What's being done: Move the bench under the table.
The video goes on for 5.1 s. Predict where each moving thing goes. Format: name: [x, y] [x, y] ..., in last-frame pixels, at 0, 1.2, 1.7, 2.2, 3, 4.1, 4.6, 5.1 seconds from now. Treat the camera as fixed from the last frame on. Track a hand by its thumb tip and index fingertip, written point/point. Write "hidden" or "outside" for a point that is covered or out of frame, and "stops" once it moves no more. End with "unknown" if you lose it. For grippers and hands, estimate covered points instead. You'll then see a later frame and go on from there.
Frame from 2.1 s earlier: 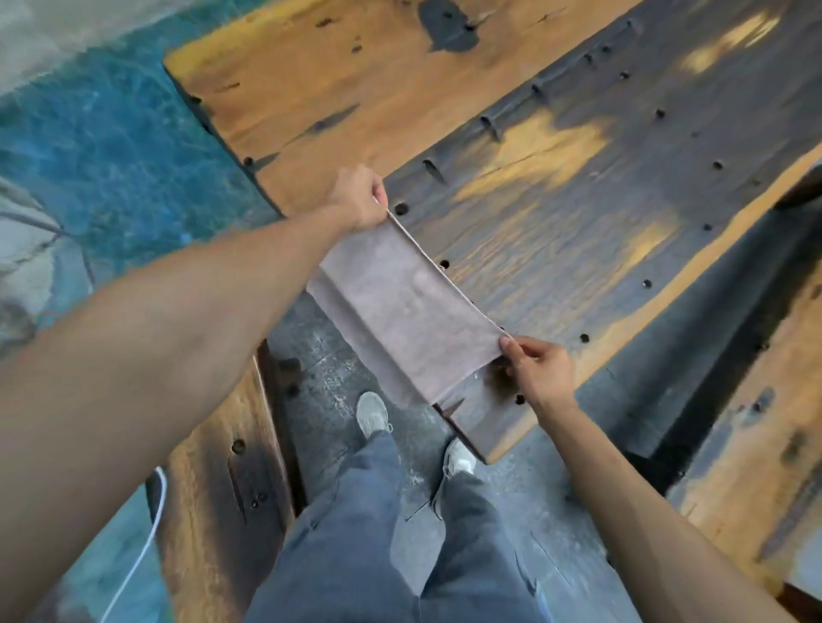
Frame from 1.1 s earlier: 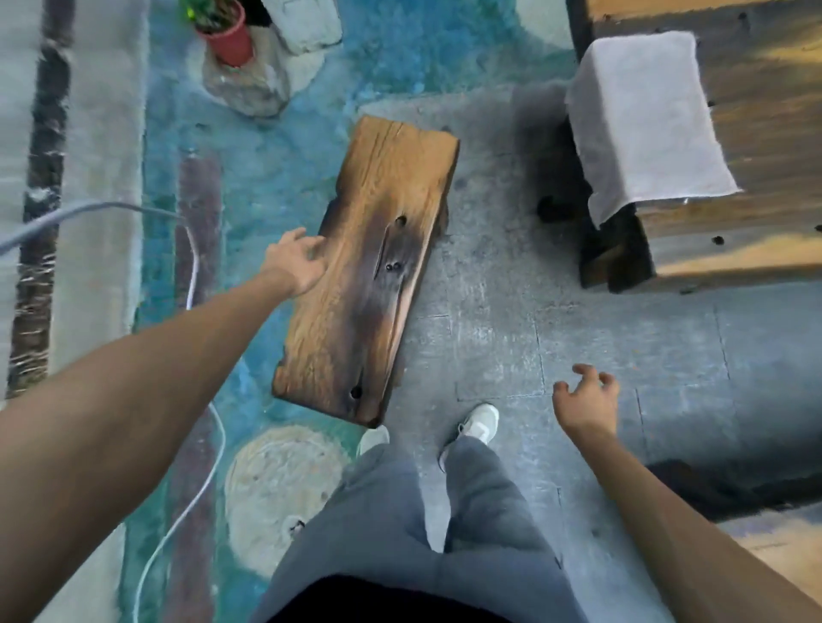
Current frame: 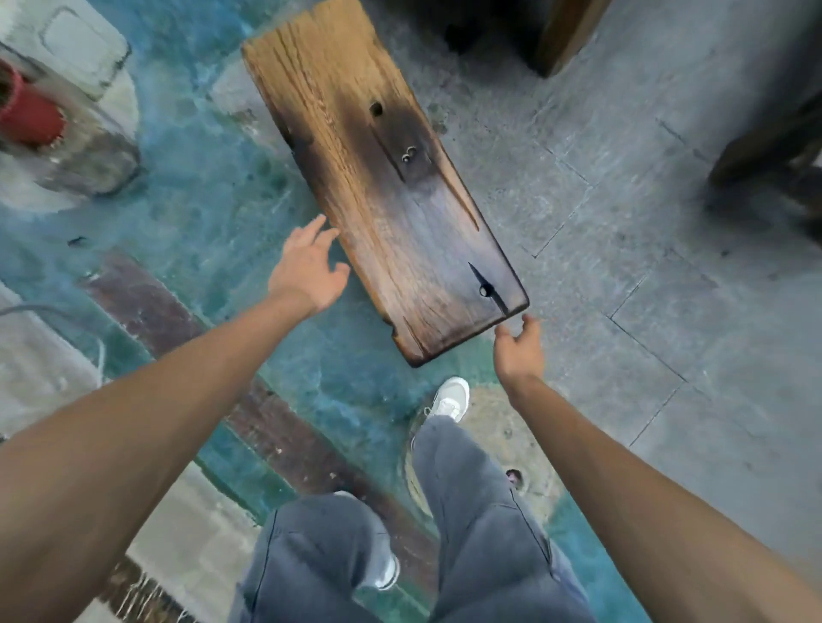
short brown wooden bench with dark patch: [379, 180] [401, 212] [444, 163] [466, 170] [525, 164] stops
left hand: [338, 264]/[331, 231] [409, 291]/[427, 263] [510, 251]/[522, 216] [513, 248]/[523, 217] [503, 244]/[516, 204] outside outside outside
right hand: [503, 326]/[523, 317] [447, 352]/[467, 341] [569, 291]/[597, 285] [568, 283]/[592, 277] [616, 301]/[623, 299] outside outside outside

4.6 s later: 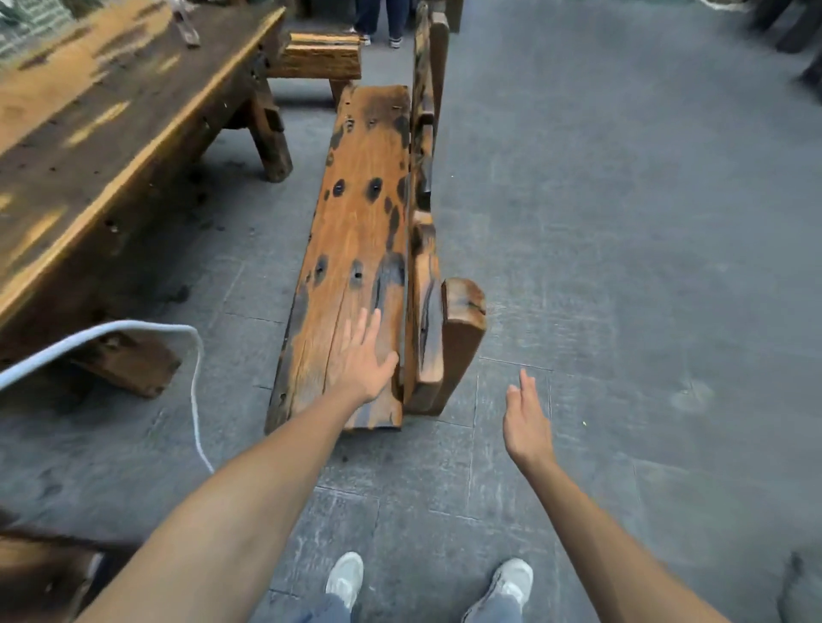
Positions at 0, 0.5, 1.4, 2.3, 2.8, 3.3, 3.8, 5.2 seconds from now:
long wooden bench with backrest: [372, 238] [372, 238] [373, 222] [381, 205] [361, 211] [326, 221] [326, 211] [318, 247]
left hand: [394, 350]/[374, 309] [437, 332]/[403, 319] [420, 317]/[407, 341] [417, 319]/[397, 337] [368, 326]/[335, 333] [282, 328]/[235, 331] [258, 332]/[206, 343] [352, 351]/[338, 377]
right hand: [515, 387]/[523, 370] [517, 299]/[512, 282] [415, 267]/[428, 274] [418, 264]/[388, 251] [380, 269]/[349, 252] [303, 278]/[275, 257] [284, 283]/[259, 269] [408, 252]/[377, 240]

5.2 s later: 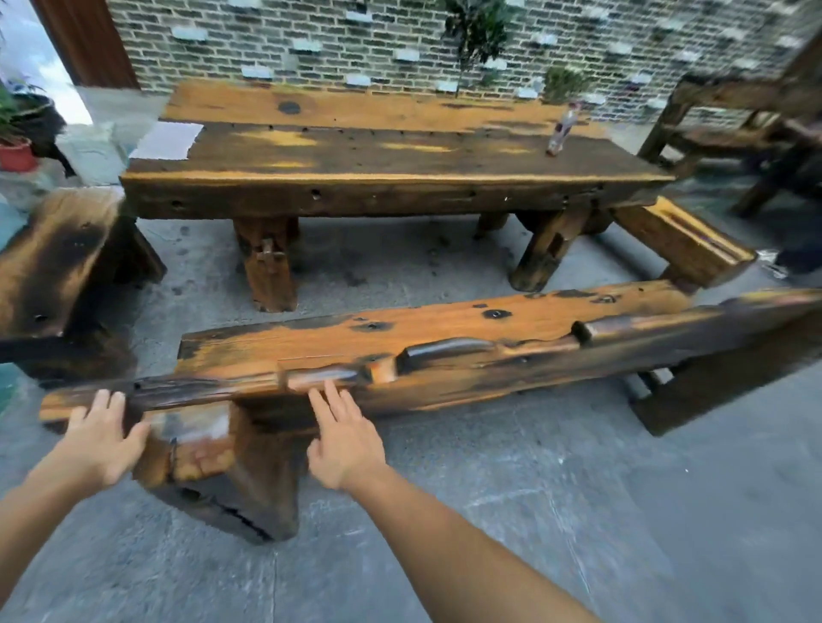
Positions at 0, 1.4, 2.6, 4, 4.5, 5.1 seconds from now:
short orange wooden bench with black streaks: [681, 238] [681, 238] [681, 238] [681, 238] [669, 213] [670, 219]
left hand: [138, 431]/[112, 432] [664, 270]/[648, 243] outside/[801, 225] [800, 215]/[781, 216] [735, 240]/[725, 245] [723, 248]/[718, 250]
right hand: [317, 438]/[319, 387] outside outside [810, 198]/[793, 195] [741, 231]/[726, 231] [737, 235]/[728, 235]

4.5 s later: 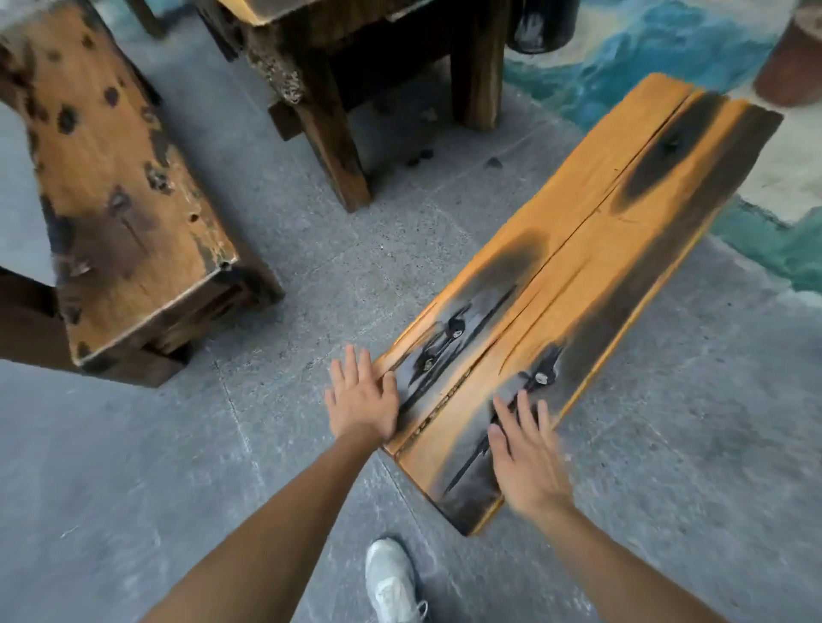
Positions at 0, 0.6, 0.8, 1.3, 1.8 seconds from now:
short orange wooden bench with black streaks: [572, 270] [553, 280] [532, 273] [505, 257] [507, 256]
left hand: [386, 371]/[361, 349] [395, 374]/[366, 350] [379, 351]/[354, 328] [341, 294]/[321, 272] [352, 311]/[327, 277]
right hand: [495, 424]/[501, 393] [496, 428]/[492, 404] [472, 407]/[470, 386] [406, 356]/[414, 335] [404, 348]/[414, 327]

